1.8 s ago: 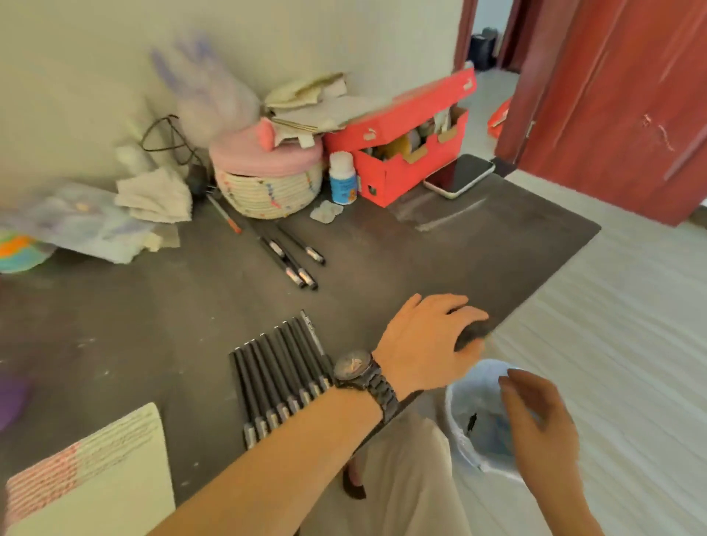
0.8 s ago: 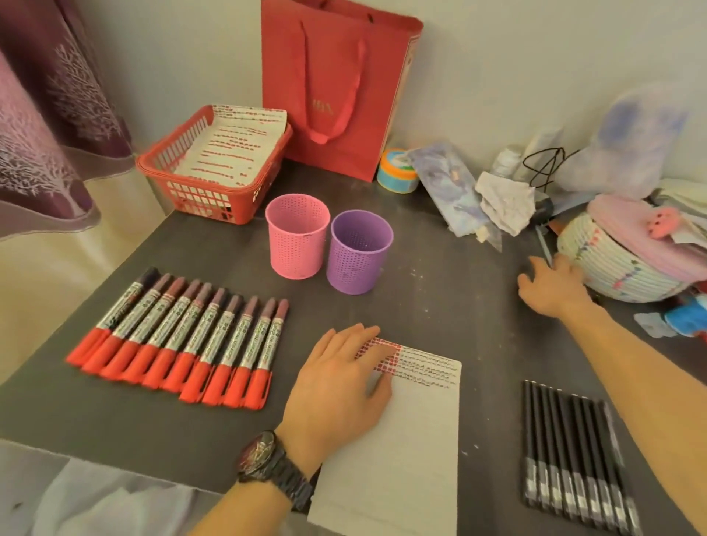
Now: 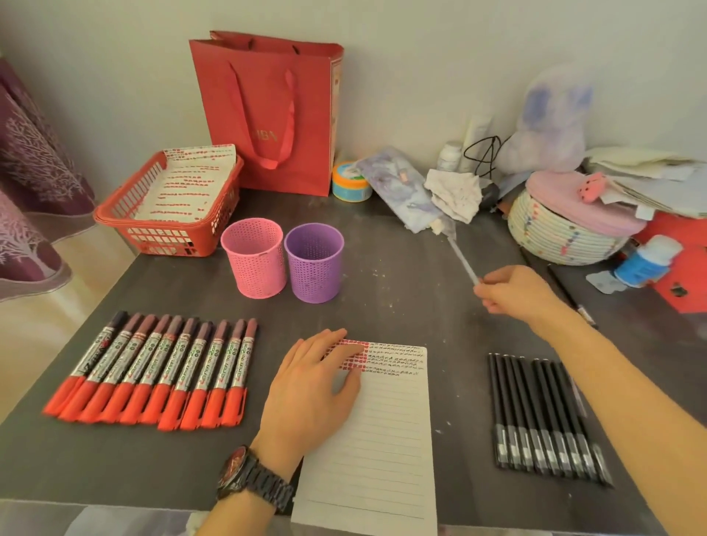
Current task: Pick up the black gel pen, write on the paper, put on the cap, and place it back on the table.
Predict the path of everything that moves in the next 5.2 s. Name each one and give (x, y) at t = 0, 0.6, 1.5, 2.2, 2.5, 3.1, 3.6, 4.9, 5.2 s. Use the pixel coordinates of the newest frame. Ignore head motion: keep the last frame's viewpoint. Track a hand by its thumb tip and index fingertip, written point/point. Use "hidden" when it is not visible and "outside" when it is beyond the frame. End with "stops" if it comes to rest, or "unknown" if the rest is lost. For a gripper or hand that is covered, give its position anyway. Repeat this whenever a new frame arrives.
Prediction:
gray pen with red cap: (467, 269) (393, 342) (484, 364) (469, 369) (466, 367) (466, 367) (465, 367) (444, 382) (437, 381)
left hand: (355, 368)/(362, 344) (391, 381)/(403, 389) (391, 385)/(363, 380) (383, 393)/(358, 379) (382, 395)/(358, 378) (383, 396)/(357, 381) (374, 377)/(360, 382) (348, 368)/(362, 338) (360, 373)/(360, 334)
right hand: (476, 292)/(480, 293) (373, 442)/(383, 432) (453, 330)/(448, 342) (424, 355)/(436, 378) (422, 354)/(432, 376) (423, 354)/(435, 375) (425, 352)/(437, 373) (432, 371)/(418, 365) (427, 372)/(423, 374)

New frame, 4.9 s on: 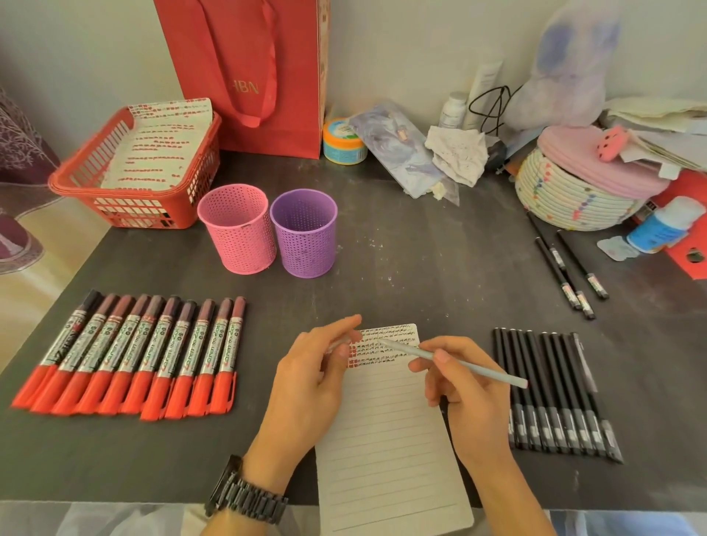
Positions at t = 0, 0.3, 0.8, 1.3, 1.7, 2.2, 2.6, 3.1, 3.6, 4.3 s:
gray pen with red cap: (447, 360) (439, 360) (435, 363) (420, 354) (430, 350) (456, 363) outside outside hidden hidden
left hand: (344, 349)/(359, 317) (357, 354)/(357, 313) (362, 359)/(364, 319) (366, 361)/(372, 330) (376, 369)/(379, 349) (382, 385)/(378, 337) (451, 375)/(462, 340) outside outside outside
right hand: (436, 352)/(420, 346) (430, 353)/(426, 355) (422, 356)/(418, 359) (418, 349)/(408, 345) (415, 348)/(409, 342) (464, 350)/(444, 349) outside outside outside outside

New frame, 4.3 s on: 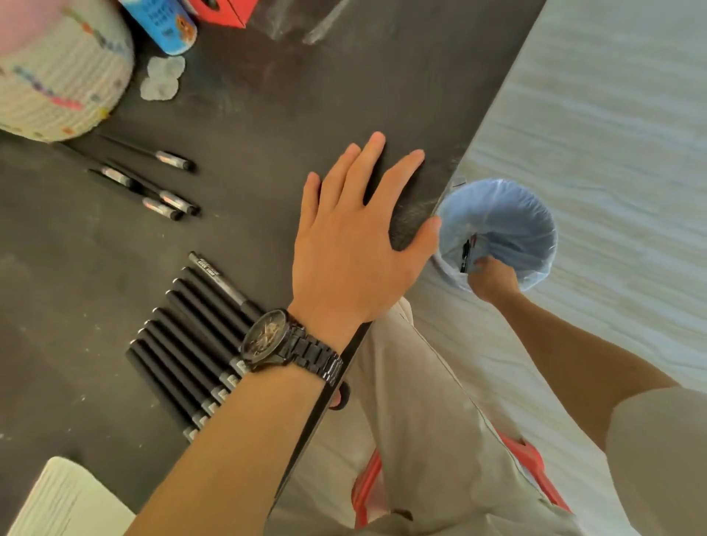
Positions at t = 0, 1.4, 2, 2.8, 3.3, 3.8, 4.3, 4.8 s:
black gel pen: (137, 195) (137, 195) (84, 218) outside outside outside (49, 473) (90, 438)
left hand: (434, 217)/(414, 149) outside outside outside outside outside outside outside
right hand: (479, 276)/(473, 273) (96, 226)/(109, 195) (70, 232)/(94, 215) outside outside outside outside/(18, 535) (45, 485)/(68, 499)

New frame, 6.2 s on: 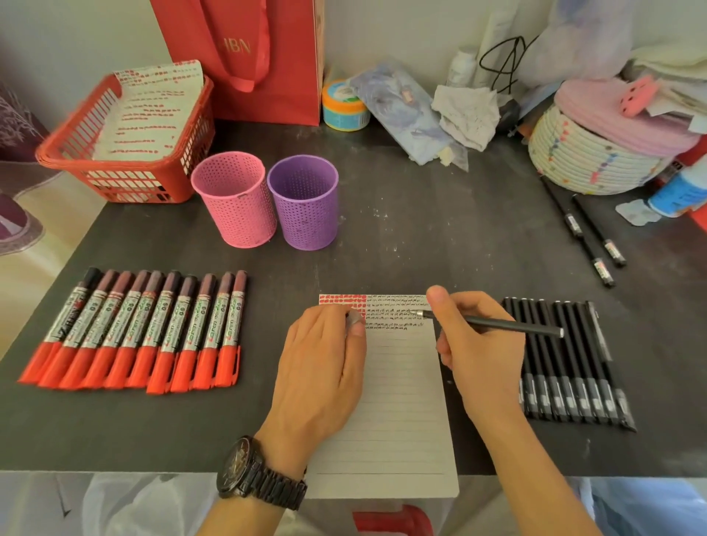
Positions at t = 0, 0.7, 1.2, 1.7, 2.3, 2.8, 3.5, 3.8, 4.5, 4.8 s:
black gel pen: (489, 323) (468, 326) (462, 327) (440, 328) (546, 314) (627, 379) stops
black gel pen: (595, 261) (595, 261) (595, 261) (595, 261) (595, 261) (595, 261) (584, 266) (513, 313) (475, 313) (472, 305)
left hand: (354, 320)/(358, 334) (364, 322)/(367, 305) (366, 327)/(376, 309) (376, 337)/(388, 316) (377, 345)/(366, 295) (378, 348)/(370, 309) (369, 337)/(374, 304) (459, 356)/(447, 316) (406, 356)/(376, 324) (403, 357)/(369, 330)
right hand: (439, 287)/(437, 310) (440, 309)/(436, 320) (439, 319)/(433, 320) (413, 324)/(409, 319) (529, 303)/(511, 299) (613, 340)/(616, 333) (587, 272)/(588, 272) (488, 329)/(480, 318) (445, 285)/(435, 301) (427, 289)/(436, 323)

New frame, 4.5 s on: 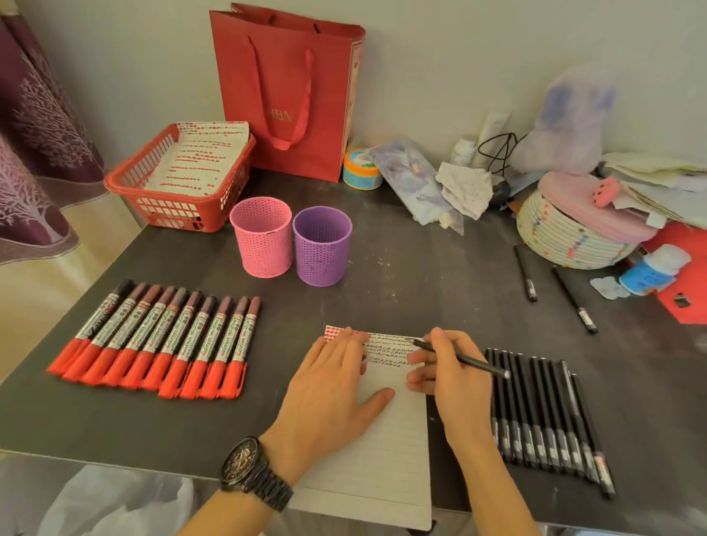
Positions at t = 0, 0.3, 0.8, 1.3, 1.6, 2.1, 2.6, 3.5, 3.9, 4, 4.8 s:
black gel pen: (460, 358) (456, 350) (454, 352) (474, 355) (455, 356) (426, 362) (429, 366) (600, 423) stops
black gel pen: (573, 300) (573, 300) (573, 300) (573, 300) (573, 300) (573, 300) (573, 300) (573, 300) (572, 299) (581, 299) (440, 398)
left hand: (395, 389)/(371, 358) (392, 390)/(365, 363) (393, 390)/(367, 355) (377, 368)/(367, 361) (371, 360)/(374, 333) (375, 371)/(381, 353) (390, 383)/(385, 329) (392, 394)/(379, 357) (398, 391)/(384, 347) (400, 393)/(387, 346) (422, 407)/(361, 445)
right hand: (435, 330)/(426, 343) (419, 332)/(424, 363) (423, 338)/(424, 362) (436, 327)/(436, 357) (436, 341)/(424, 349) (404, 356)/(397, 356) (424, 355)/(410, 355) (595, 349)/(600, 348) (576, 311)/(582, 308) (580, 310)/(583, 307) (433, 393)/(415, 401)

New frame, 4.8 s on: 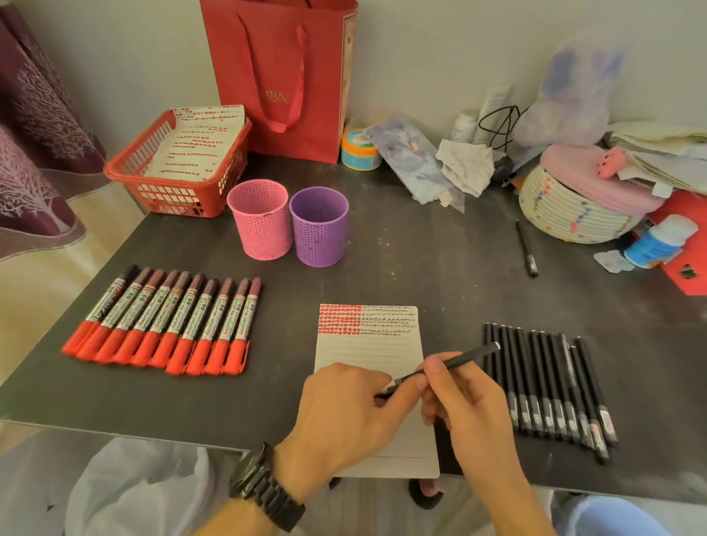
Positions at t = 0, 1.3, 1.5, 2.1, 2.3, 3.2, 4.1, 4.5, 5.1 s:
black gel pen: (439, 369) (457, 321) (457, 321) (461, 331) (450, 335) (611, 335) hidden hidden (606, 387)
black gel pen: (526, 249) (526, 249) (526, 249) (526, 249) (526, 249) (526, 249) (526, 249) (523, 250) (440, 383)
left hand: (420, 377)/(362, 414) (389, 362)/(371, 316) (389, 363)/(369, 324) (373, 330)/(371, 332) (377, 337)/(374, 330) (380, 356)/(369, 327) (382, 352)/(374, 322) (373, 345)/(371, 309) (398, 381)/(387, 384)
right hand: (431, 364)/(414, 373) (423, 312)/(427, 328) (426, 314)/(429, 334) (436, 314)/(420, 325) (427, 319)/(415, 332) (583, 327)/(584, 330) (525, 252)/(547, 242) (508, 270)/(507, 262) (415, 378)/(399, 377)

